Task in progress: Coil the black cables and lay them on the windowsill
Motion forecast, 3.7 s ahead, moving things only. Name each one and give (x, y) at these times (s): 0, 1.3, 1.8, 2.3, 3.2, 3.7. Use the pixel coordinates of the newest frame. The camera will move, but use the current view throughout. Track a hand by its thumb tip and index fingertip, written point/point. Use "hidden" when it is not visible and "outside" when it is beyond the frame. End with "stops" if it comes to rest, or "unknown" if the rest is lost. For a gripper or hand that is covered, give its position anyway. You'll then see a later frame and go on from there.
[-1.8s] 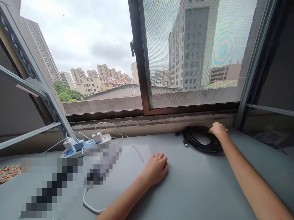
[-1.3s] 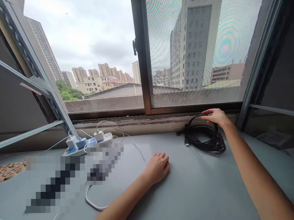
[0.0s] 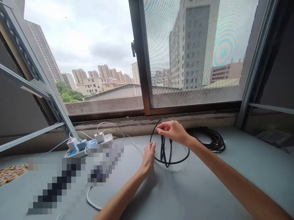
short black HDMI cable: (168, 144) (154, 135) (169, 120) (178, 126) (180, 127) (172, 128)
left hand: (152, 142)/(155, 143) (160, 143)/(159, 142) (155, 140)/(157, 146) (128, 134)/(134, 141) (128, 134)/(126, 138) (144, 132)/(140, 127)
right hand: (158, 129)/(158, 130) (160, 138)/(161, 142) (198, 91)/(189, 95) (236, 83)/(218, 82) (228, 79)/(216, 83) (215, 83)/(203, 90)

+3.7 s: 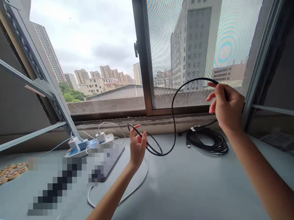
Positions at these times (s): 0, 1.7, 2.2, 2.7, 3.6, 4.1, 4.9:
short black HDMI cable: (175, 128) (182, 127) (187, 126) (183, 127) (180, 132) (177, 134) (154, 148)
left hand: (146, 132)/(142, 127) (149, 132)/(144, 134) (151, 133)/(145, 132) (150, 132)/(149, 130) (138, 131)/(149, 134) (158, 141)/(156, 158) (150, 136)/(157, 154)

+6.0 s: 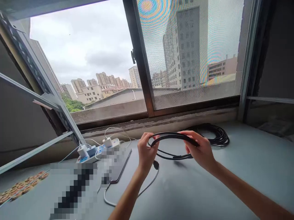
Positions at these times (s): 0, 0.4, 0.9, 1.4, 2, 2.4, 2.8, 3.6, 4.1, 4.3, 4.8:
short black HDMI cable: (173, 145) (167, 142) (173, 147) (166, 142) (171, 141) (162, 137) (165, 140) (165, 141) (173, 145) (178, 143) (177, 164)
left hand: (158, 137)/(158, 139) (145, 134)/(144, 153) (159, 140)/(151, 154) (153, 137)/(146, 152) (160, 139)/(161, 152) (145, 134)/(147, 152) (151, 137)/(155, 153) (147, 135)/(155, 150) (163, 144)/(169, 158) (171, 151)/(174, 159) (162, 143)/(161, 141)
right hand: (184, 139)/(178, 136) (178, 141)/(179, 143) (181, 134)/(182, 132) (181, 134)/(182, 129) (187, 130)/(190, 143) (176, 138)/(179, 146) (176, 140)/(174, 139) (176, 139)/(175, 136) (182, 133)/(184, 136) (189, 127)/(189, 121) (177, 140)/(174, 135)

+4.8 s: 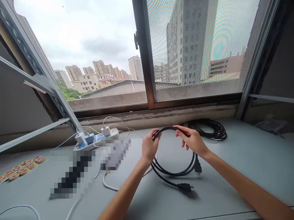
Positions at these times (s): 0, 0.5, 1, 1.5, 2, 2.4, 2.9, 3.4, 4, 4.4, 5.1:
short black HDMI cable: (175, 154) (178, 155) (176, 138) (169, 139) (184, 149) (187, 155) (197, 154) (195, 151) (189, 121) (195, 116) (179, 133)
left hand: (161, 134)/(161, 132) (166, 132)/(167, 135) (165, 130)/(162, 140) (158, 128)/(149, 141) (173, 139)/(161, 151) (181, 142)/(167, 155) (190, 149)/(186, 160) (177, 139)/(175, 145) (160, 130)/(150, 128) (176, 140)/(194, 160) (165, 131)/(167, 133)
right hand: (177, 131)/(173, 127) (179, 130)/(173, 125) (189, 122)/(189, 118) (176, 134)/(177, 129) (182, 127)/(187, 116) (178, 138)/(169, 133) (193, 127)/(185, 125) (194, 128)/(188, 123) (210, 111)/(209, 107) (223, 108)/(229, 116) (196, 119)/(199, 122)

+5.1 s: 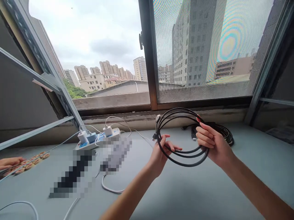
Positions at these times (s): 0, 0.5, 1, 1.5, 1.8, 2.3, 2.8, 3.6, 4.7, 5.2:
short black HDMI cable: (182, 137) (182, 158) (188, 169) (187, 168) (188, 170) (180, 163) (182, 166) (184, 166) (169, 150) (176, 144)
left hand: (167, 135)/(170, 137) (164, 133)/(171, 140) (179, 146)/(173, 143) (178, 144)/(168, 138) (178, 145)/(178, 143) (171, 138)/(172, 144) (170, 139)/(170, 150) (172, 140)/(173, 146) (155, 133)/(152, 140) (160, 137)/(159, 135)
right hand: (202, 124)/(204, 127) (182, 136)/(183, 129) (186, 143)/(179, 140) (183, 139)/(179, 134) (182, 143)/(180, 145) (178, 141)/(184, 149) (178, 148)/(176, 135) (179, 138)/(179, 139) (177, 145)/(177, 142) (186, 138)/(185, 134)

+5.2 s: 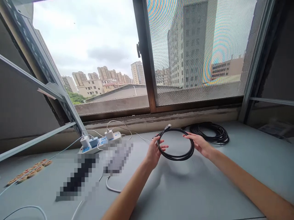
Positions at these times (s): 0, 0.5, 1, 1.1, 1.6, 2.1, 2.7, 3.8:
short black HDMI cable: (175, 144) (184, 143) (171, 139) (168, 140) (169, 143) (169, 145) (168, 144) (167, 143)
left hand: (160, 137)/(159, 136) (162, 135)/(170, 140) (161, 136)/(167, 136) (163, 138)/(168, 137) (180, 146)/(186, 150) (189, 154)/(192, 160) (170, 159)/(175, 155) (175, 159)/(177, 158)
right hand: (185, 138)/(184, 134) (191, 132)/(188, 132) (184, 137)/(181, 138) (179, 142)/(176, 144) (181, 139)/(178, 141) (181, 142)/(180, 137) (180, 144)/(177, 142) (188, 140)/(186, 140)

